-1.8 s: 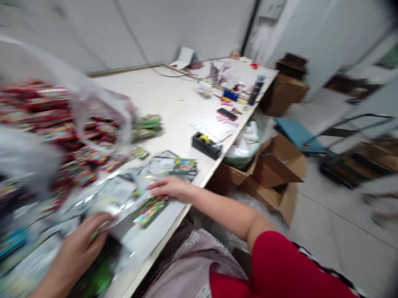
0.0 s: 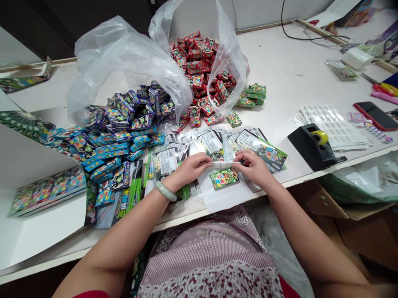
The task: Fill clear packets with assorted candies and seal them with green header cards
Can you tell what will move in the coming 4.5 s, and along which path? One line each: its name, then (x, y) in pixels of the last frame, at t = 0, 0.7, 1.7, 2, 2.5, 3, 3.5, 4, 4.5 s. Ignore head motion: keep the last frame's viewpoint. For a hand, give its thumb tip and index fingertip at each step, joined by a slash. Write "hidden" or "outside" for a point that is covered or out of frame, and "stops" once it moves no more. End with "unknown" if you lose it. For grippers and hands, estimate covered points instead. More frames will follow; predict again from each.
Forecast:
translucent packet with white flap: (225, 184) (220, 190) (222, 192) (222, 192) (224, 192) (223, 195) (229, 196) stops
green candy pack: (224, 178) (221, 185) (227, 189) stops
right hand: (233, 164)/(234, 163) (233, 162)/(235, 165) (233, 162)/(237, 167) (234, 163)/(235, 163) (224, 166)/(227, 168) (224, 166)/(227, 170) (217, 169)/(224, 172) (219, 169)/(222, 172) (219, 167)/(222, 168)

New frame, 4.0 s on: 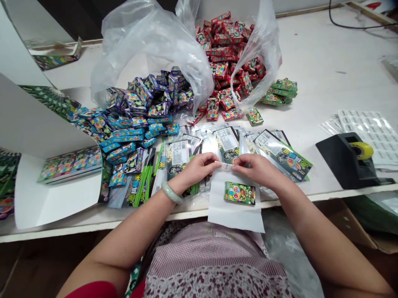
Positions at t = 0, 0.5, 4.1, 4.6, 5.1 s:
translucent packet with white flap: (236, 197) (237, 196) (244, 182) stops

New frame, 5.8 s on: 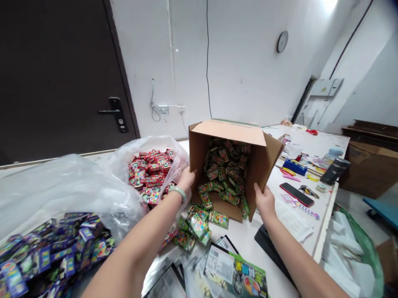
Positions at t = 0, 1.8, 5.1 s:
cardboard box of green candies: (230, 170) (240, 237) (240, 237)
left hand: (197, 166)/(196, 165) (145, 257)/(147, 241) unknown
right hand: (257, 185)/(255, 185) (252, 219)/(249, 205) (73, 251)/(81, 247)

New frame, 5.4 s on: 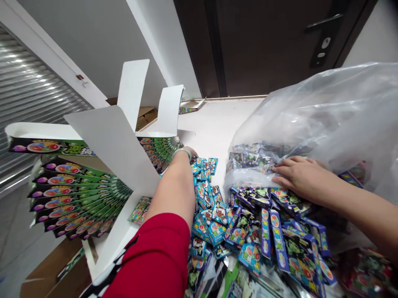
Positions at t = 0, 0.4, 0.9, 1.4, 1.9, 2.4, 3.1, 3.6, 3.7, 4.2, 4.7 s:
right hand: (274, 177)/(273, 175) (274, 177)/(274, 175) (277, 173)/(272, 163) outside outside/(269, 286) outside unknown

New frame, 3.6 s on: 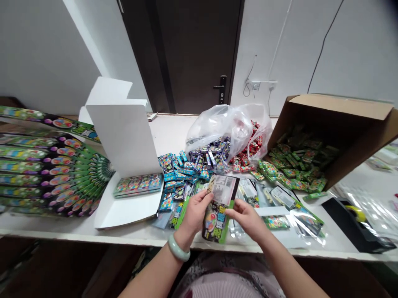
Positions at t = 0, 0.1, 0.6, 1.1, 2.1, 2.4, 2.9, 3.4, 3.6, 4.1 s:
green and black printed packet: (220, 209) (221, 208) (223, 211) (230, 229) (240, 235) (240, 233) (238, 237) (241, 242) (243, 240) (240, 233)
left hand: (215, 194)/(217, 192) (217, 194)/(219, 193) (217, 211)/(217, 208) (222, 209)/(222, 201) (228, 203)/(227, 200) (231, 206)/(230, 207) (235, 207)/(231, 212) (234, 219)/(235, 219) (234, 216)/(236, 213) (227, 208)/(225, 205)
right hand: (224, 211)/(223, 205) (226, 205)/(229, 206) (224, 221)/(227, 217) (238, 229)/(238, 213) (249, 209)/(251, 205) (246, 212)/(250, 212) (245, 209)/(247, 213) (253, 221)/(251, 222) (253, 219)/(250, 218) (292, 212)/(281, 201)

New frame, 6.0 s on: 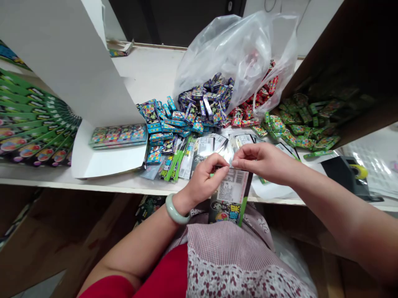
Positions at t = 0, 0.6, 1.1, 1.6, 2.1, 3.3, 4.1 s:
green and black printed packet: (231, 196) (231, 194) (200, 152) (207, 158) (206, 159) (219, 164) (206, 158)
green candy pack: hidden hidden (276, 119) (278, 119) (234, 163) (250, 171) hidden
left hand: (227, 168)/(228, 171) (231, 173)/(228, 166) (179, 138)/(174, 135) (188, 150)/(181, 144) (231, 166)/(227, 161) (220, 182)/(225, 148) (211, 176)/(212, 142)
right hand: (231, 164)/(238, 169) (227, 169)/(231, 165) (276, 121)/(274, 123) (283, 122)/(282, 120) (247, 174)/(246, 151) (251, 181)/(244, 158) (240, 138)/(235, 133)

